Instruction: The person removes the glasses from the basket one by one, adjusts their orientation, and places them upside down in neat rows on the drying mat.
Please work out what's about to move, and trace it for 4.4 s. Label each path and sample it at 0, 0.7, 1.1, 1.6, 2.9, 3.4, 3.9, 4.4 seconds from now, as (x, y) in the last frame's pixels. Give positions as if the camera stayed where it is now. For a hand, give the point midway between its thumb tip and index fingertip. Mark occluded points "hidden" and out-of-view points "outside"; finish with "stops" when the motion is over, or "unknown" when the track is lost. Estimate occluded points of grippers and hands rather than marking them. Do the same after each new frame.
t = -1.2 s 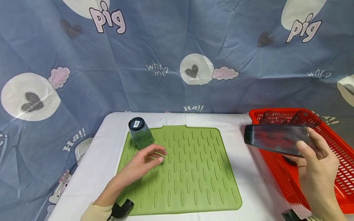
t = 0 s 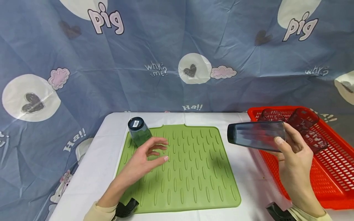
dark translucent drinking glass: (257, 136) (241, 139) (231, 145) (222, 150) (203, 163) (201, 162) (200, 161) (192, 154)
left hand: (165, 149) (171, 150) (176, 154) (180, 157) (186, 164) (184, 162) (181, 160) (173, 152)
right hand: (276, 130) (258, 133) (246, 137) (238, 143) (216, 156) (215, 156) (214, 155) (220, 151)

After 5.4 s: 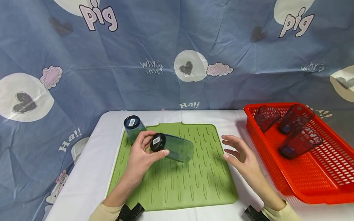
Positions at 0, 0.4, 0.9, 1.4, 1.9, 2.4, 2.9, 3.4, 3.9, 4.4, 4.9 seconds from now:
dark translucent drinking glass: (173, 147) (169, 146) (166, 143) (170, 138) (172, 132) (174, 129) stops
left hand: (158, 142) (155, 141) (157, 136) (165, 130) (169, 122) (171, 120) (175, 120) (175, 120) (175, 120) (172, 121) (166, 126)

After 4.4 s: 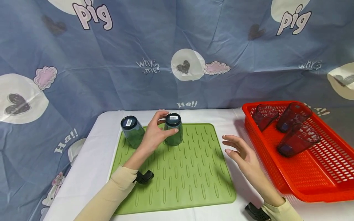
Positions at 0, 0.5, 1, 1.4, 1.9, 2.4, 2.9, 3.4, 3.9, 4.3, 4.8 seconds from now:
left hand: (170, 121) (164, 126) (163, 138) (170, 152) (176, 163) (174, 162) (173, 161) (174, 163) stops
right hand: (222, 144) (222, 143) (221, 144) (222, 144) (222, 144) (224, 144) (251, 145) (288, 134) (301, 121) (301, 119) (297, 123)

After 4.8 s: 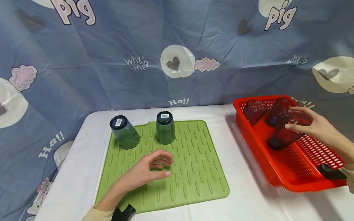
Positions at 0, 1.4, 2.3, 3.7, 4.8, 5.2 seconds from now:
dark translucent drinking glass: (288, 133) (287, 132) (295, 130) (301, 122) (278, 119) (263, 122)
right hand: (285, 117) (283, 125) (288, 122) (297, 115) (286, 113) (274, 117)

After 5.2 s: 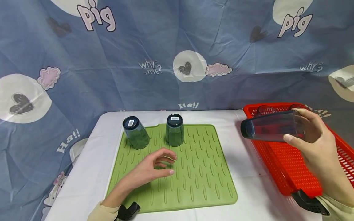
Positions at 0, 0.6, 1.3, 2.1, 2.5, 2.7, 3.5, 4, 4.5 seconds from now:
dark translucent drinking glass: (273, 128) (256, 130) (246, 131) (229, 139) (218, 147) (214, 149) (201, 158) (198, 158) (197, 158)
left hand: (171, 164) (169, 162) (171, 159) (175, 155) (177, 156) (179, 157) stops
right hand: (285, 123) (271, 127) (263, 128) (241, 133) (232, 140) (227, 142) (214, 152) (209, 153) (208, 154)

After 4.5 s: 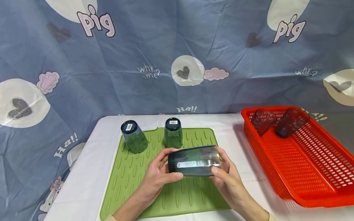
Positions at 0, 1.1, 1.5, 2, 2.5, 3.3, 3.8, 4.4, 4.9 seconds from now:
dark translucent drinking glass: (195, 161) (189, 160) (185, 156) (179, 151) (177, 147) (190, 144) (194, 141) (197, 138) (200, 135)
left hand: (176, 163) (170, 158) (166, 154) (162, 150) (163, 145) (179, 138) (186, 135) (193, 130) (199, 126)
right hand: (206, 157) (208, 155) (211, 152) (215, 150) (217, 150) (227, 145) (228, 144) (228, 142) (229, 141)

